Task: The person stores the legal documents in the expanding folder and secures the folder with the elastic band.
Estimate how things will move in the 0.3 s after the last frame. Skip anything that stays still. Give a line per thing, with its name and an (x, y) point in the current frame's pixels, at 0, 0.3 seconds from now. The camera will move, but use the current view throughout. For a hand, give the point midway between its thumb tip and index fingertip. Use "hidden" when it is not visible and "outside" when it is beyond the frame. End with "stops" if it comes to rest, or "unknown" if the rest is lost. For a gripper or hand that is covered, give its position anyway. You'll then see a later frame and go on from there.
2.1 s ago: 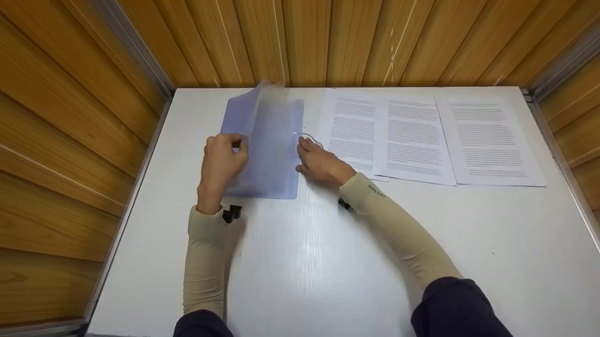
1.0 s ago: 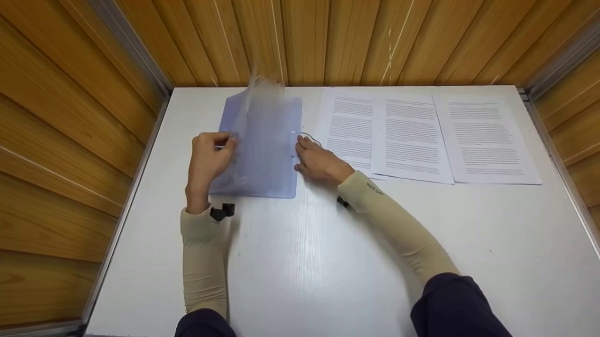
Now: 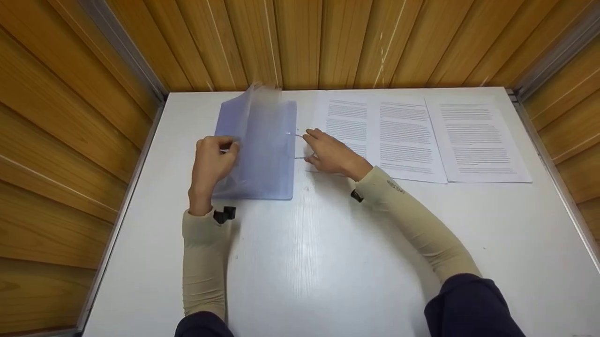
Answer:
right hand: (310, 149) (328, 139)

